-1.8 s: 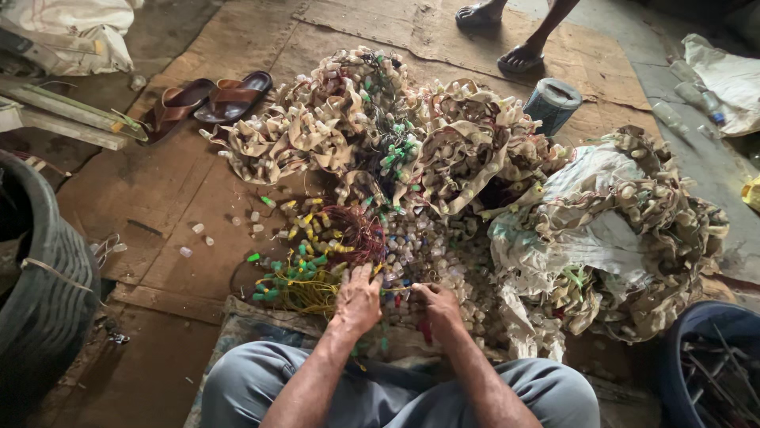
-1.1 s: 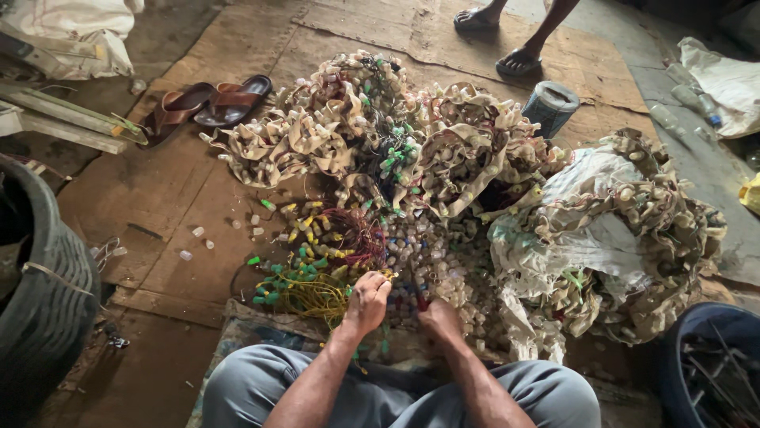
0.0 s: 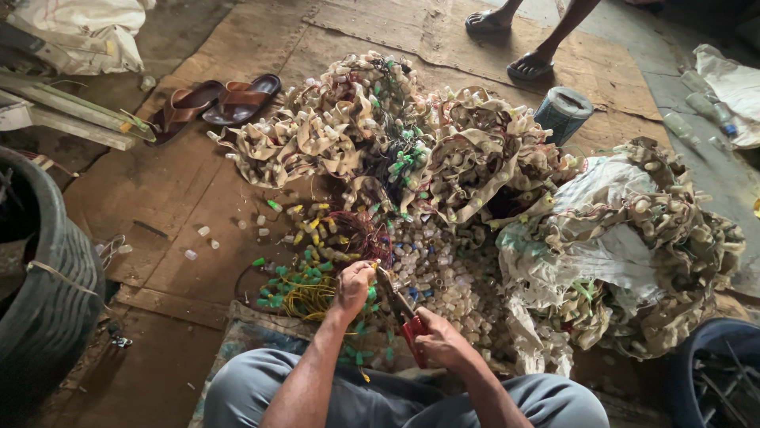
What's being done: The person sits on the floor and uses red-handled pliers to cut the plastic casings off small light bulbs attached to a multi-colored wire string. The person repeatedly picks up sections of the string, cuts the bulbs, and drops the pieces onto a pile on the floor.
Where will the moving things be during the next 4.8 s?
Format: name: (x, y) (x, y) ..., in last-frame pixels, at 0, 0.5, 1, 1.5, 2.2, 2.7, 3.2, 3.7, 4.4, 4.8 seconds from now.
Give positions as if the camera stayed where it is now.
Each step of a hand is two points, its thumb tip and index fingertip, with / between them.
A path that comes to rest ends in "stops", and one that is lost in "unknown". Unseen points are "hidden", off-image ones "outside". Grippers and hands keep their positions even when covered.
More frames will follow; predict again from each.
red-handled pliers: (405, 316) (407, 317) (404, 312) (425, 306) (427, 336) stops
left hand: (370, 270)/(374, 274) (369, 275)/(372, 278) (370, 282)/(367, 286) (379, 275)/(375, 271) (387, 310)/(399, 297) (396, 307)/(405, 301) (396, 304)/(404, 298) (393, 307)/(403, 298) (390, 309)/(395, 295) (402, 301)/(405, 288)
right hand: (417, 343)/(413, 331) (417, 347)/(419, 337) (396, 331)/(403, 331) (418, 305)/(424, 321) (411, 303)/(406, 300) (426, 289)/(419, 309) (421, 295)/(417, 292) (426, 307)/(421, 287) (423, 294)/(421, 297) (424, 290)/(419, 297)

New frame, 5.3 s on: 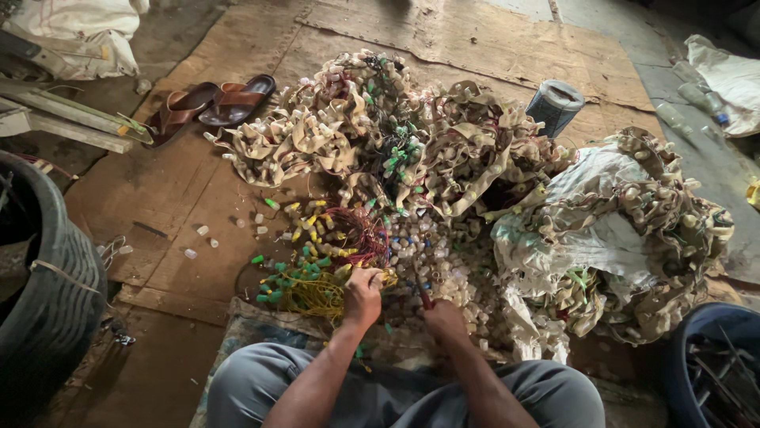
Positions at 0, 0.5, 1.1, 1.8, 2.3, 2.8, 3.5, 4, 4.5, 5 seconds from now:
red-handled pliers: (424, 294) (395, 310) (394, 308) (396, 309) (398, 301) (417, 289) hidden hidden (423, 339) (423, 339)
left hand: (379, 275)/(379, 272) (356, 260)/(355, 260) (363, 265)/(363, 262) (362, 273)/(366, 269) (364, 264)/(364, 261) (375, 280)/(376, 263) (389, 316)/(400, 303) (390, 313)/(394, 309) (389, 308)/(395, 296) (389, 305)/(395, 292)
right hand: (422, 310)/(430, 310) (404, 342)/(396, 323) (402, 337)/(395, 322) (396, 330)/(395, 321) (392, 315)/(399, 330) (415, 306)/(418, 306) (411, 302)/(408, 305) (407, 295)/(412, 315) (407, 312)/(401, 294) (413, 296)/(408, 294)

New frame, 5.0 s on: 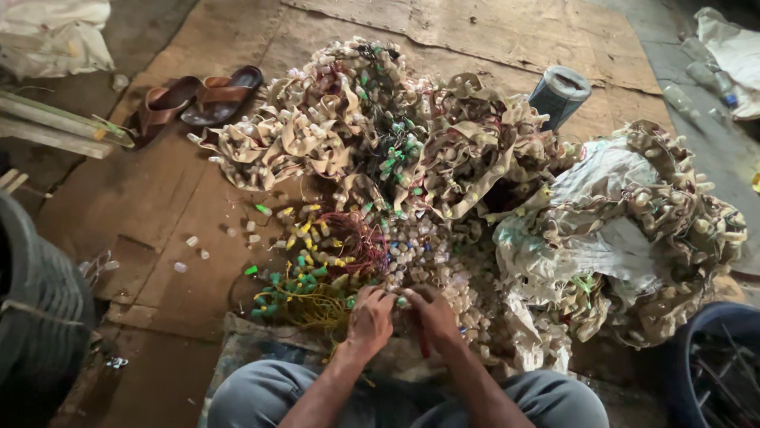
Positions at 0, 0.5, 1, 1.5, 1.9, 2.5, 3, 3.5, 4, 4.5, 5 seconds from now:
red-handled pliers: (423, 339) (423, 339) (423, 339) (421, 313) (433, 305) (406, 316) (411, 316) (411, 310) (427, 303) (429, 315) (433, 333)
left hand: (388, 310)/(394, 296) (385, 309)/(393, 294) (392, 304)/(397, 289) (389, 294)/(391, 286) (375, 277)/(375, 272) (376, 266)/(375, 263) (367, 275)/(376, 264) (373, 271)/(377, 264) (380, 271)/(377, 263) (365, 327)/(362, 328) (396, 290)/(398, 288)
right hand: (412, 298)/(407, 296) (409, 299)/(406, 294) (415, 294)/(410, 299) (411, 321)/(432, 306) (429, 332)/(427, 326) (413, 351)/(410, 336) (422, 347)/(421, 336) (401, 322)/(405, 337) (423, 320)/(424, 319) (420, 310)/(434, 288) (406, 297)/(400, 300)

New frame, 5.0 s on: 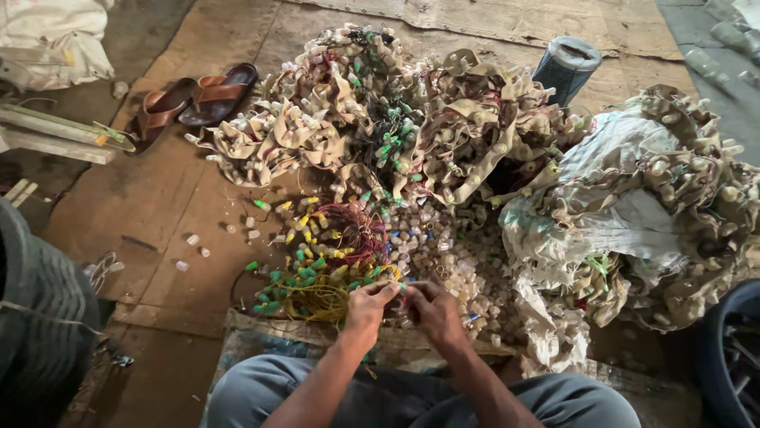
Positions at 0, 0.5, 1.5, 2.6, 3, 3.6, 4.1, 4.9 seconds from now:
red-handled pliers: (414, 316) (414, 316) (414, 316) (430, 309) (427, 290) (401, 304) (404, 305) (407, 299)
left hand: (398, 281)/(400, 278) (398, 296)/(404, 285) (398, 295)/(399, 282) (396, 274)/(395, 269) (391, 268)/(388, 260) (371, 258)/(369, 250) (372, 260)/(370, 250) (376, 263)/(377, 258)
right hand: (408, 286)/(402, 290) (423, 280)/(420, 295) (427, 284)/(427, 276) (434, 293)/(451, 290) (425, 298)/(434, 306) (416, 338)/(406, 322) (412, 338)/(404, 324) (408, 322)/(418, 313)

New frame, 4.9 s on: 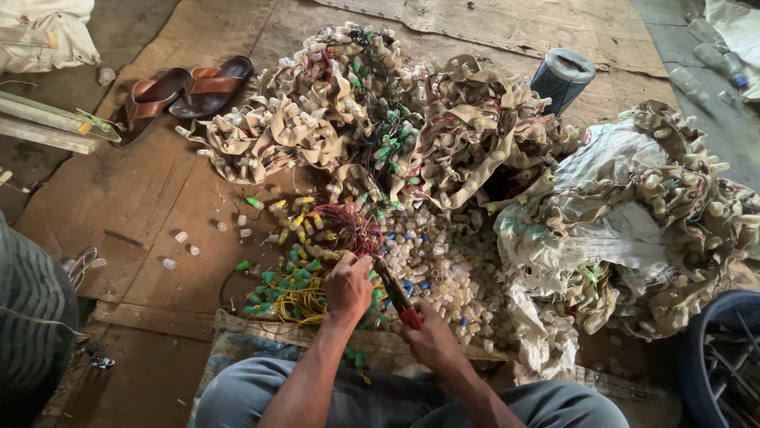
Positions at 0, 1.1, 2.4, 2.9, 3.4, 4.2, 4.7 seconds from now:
red-handled pliers: (401, 304) (423, 301) (425, 328) (425, 328) (425, 328) (425, 328) (424, 313)
yellow wire string with green bulbs: (297, 298) (305, 296) (310, 300) stops
left hand: (369, 266)/(370, 261) (389, 319)/(382, 314) (399, 301)/(396, 280) (390, 300)/(393, 288) (391, 299)/(394, 285) (392, 308)/(391, 269) (394, 290)/(389, 289)
right hand: (400, 327)/(410, 318) (420, 315)/(421, 314) (416, 282)/(412, 311) (401, 285)/(403, 280) (410, 291)/(407, 287) (412, 286)/(409, 284) (429, 298)/(445, 299)

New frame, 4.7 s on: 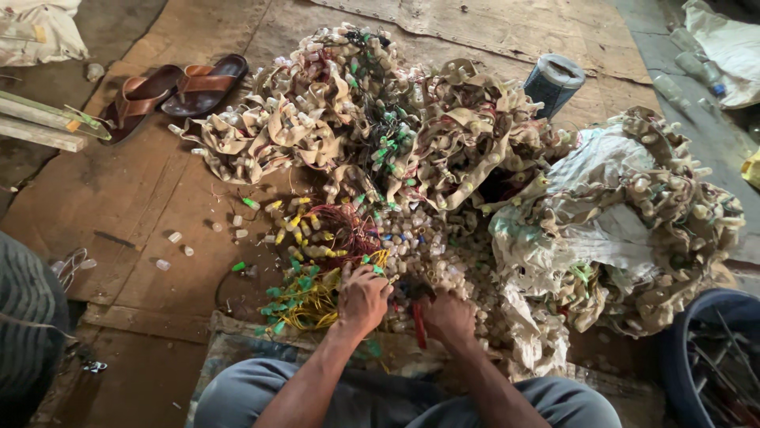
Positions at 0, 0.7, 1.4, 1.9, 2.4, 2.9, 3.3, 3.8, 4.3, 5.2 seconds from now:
red-handled pliers: (418, 311) (425, 329) (418, 320) (416, 322) (417, 324) (417, 324) (417, 331) (412, 335) (409, 340) (433, 317)
left hand: (389, 290)/(384, 288) (376, 282)/(378, 282) (374, 285)/(379, 283) (375, 282)/(380, 277) (372, 284)/(378, 274) (377, 286)/(384, 277) (375, 290)/(377, 293) (370, 294)/(374, 291) (374, 288)/(379, 283) (366, 285)/(375, 280)
right hand: (422, 297)/(438, 297) (441, 360)/(434, 349) (422, 343)/(434, 331) (416, 335)/(429, 348) (417, 339)/(430, 336) (421, 344)/(426, 339) (424, 352)/(431, 353) (420, 357)/(429, 350) (412, 349)/(414, 352) (419, 316)/(424, 337)

